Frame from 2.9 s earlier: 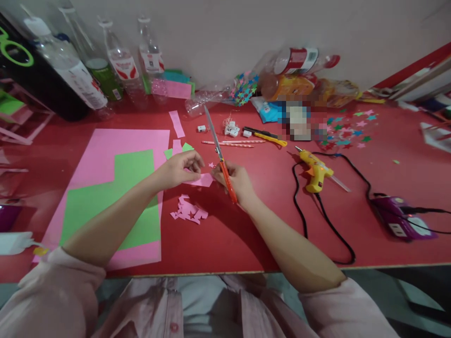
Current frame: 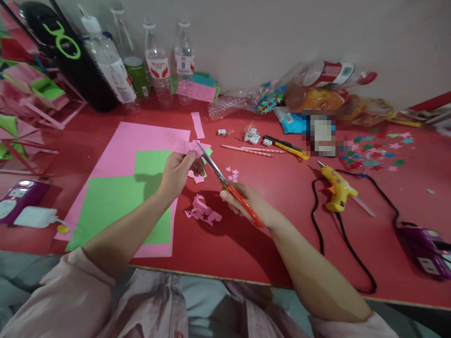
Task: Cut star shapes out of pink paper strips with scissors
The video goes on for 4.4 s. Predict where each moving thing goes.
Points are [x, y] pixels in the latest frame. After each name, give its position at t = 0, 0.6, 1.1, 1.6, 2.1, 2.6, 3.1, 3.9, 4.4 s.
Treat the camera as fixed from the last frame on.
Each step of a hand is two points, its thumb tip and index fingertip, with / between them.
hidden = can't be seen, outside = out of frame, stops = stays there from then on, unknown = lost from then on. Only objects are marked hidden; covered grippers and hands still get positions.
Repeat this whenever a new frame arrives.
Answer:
pink paper strip with drawn stars: [187, 148] [185, 148] [183, 146] [181, 144] [180, 141] [180, 140] [180, 140] [179, 149] [180, 153]

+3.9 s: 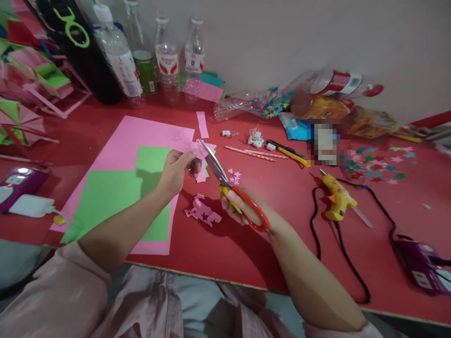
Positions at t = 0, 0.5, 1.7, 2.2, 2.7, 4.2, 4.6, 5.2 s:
pink paper strip with drawn stars: [185, 146] [185, 150] [186, 150] [188, 152] [188, 152] [187, 128] [187, 127] [195, 127]
left hand: [198, 150]/[197, 169] [200, 151]/[202, 166] [201, 149]/[202, 165] [203, 147]/[204, 165] [203, 149]/[205, 165] [196, 149]/[195, 153] [195, 147]/[195, 151] [192, 145]/[191, 152]
right hand: [225, 189]/[227, 207] [225, 187]/[225, 206] [221, 188]/[228, 207] [220, 188]/[224, 207] [219, 187]/[224, 207] [213, 189]/[225, 206] stops

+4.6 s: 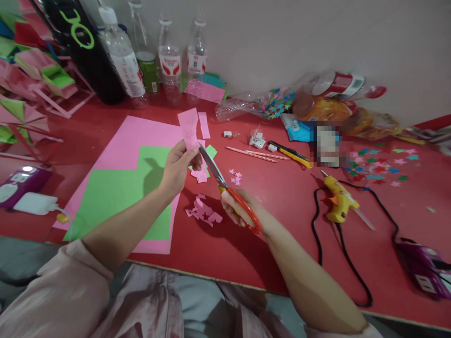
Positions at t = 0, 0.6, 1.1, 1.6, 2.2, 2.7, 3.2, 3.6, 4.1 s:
pink paper strip with drawn stars: [190, 128] [197, 127] [199, 127] [202, 126] [203, 126] [205, 127] [205, 127] [202, 126] [192, 130]

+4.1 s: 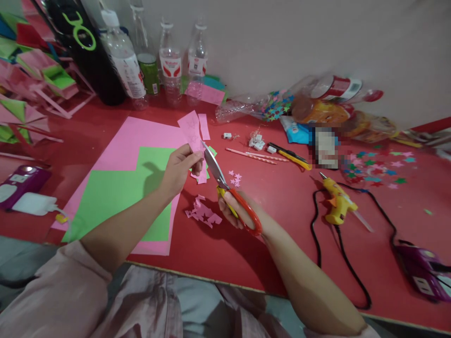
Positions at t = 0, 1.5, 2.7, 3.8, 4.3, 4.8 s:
pink paper strip with drawn stars: [192, 131] [194, 131] [214, 146] stops
right hand: [221, 189]/[224, 208] [219, 189]/[230, 210] [217, 192]/[224, 211] [220, 192]/[231, 211] stops

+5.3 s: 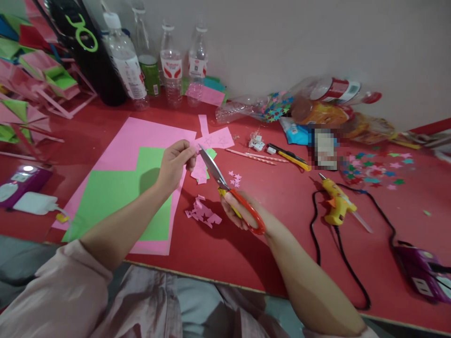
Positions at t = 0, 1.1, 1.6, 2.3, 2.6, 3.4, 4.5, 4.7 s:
pink paper strip with drawn stars: [216, 140] [215, 149] [215, 144] [216, 134] [217, 133] [217, 134] [212, 157] [211, 157]

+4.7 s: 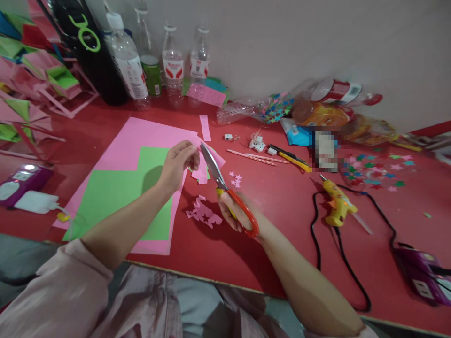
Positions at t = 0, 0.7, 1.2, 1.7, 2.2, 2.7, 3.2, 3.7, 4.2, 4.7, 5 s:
pink paper strip with drawn stars: [212, 158] [202, 160] [202, 160] [202, 160] [202, 161] [202, 161] [203, 161] [215, 158] [216, 158] stops

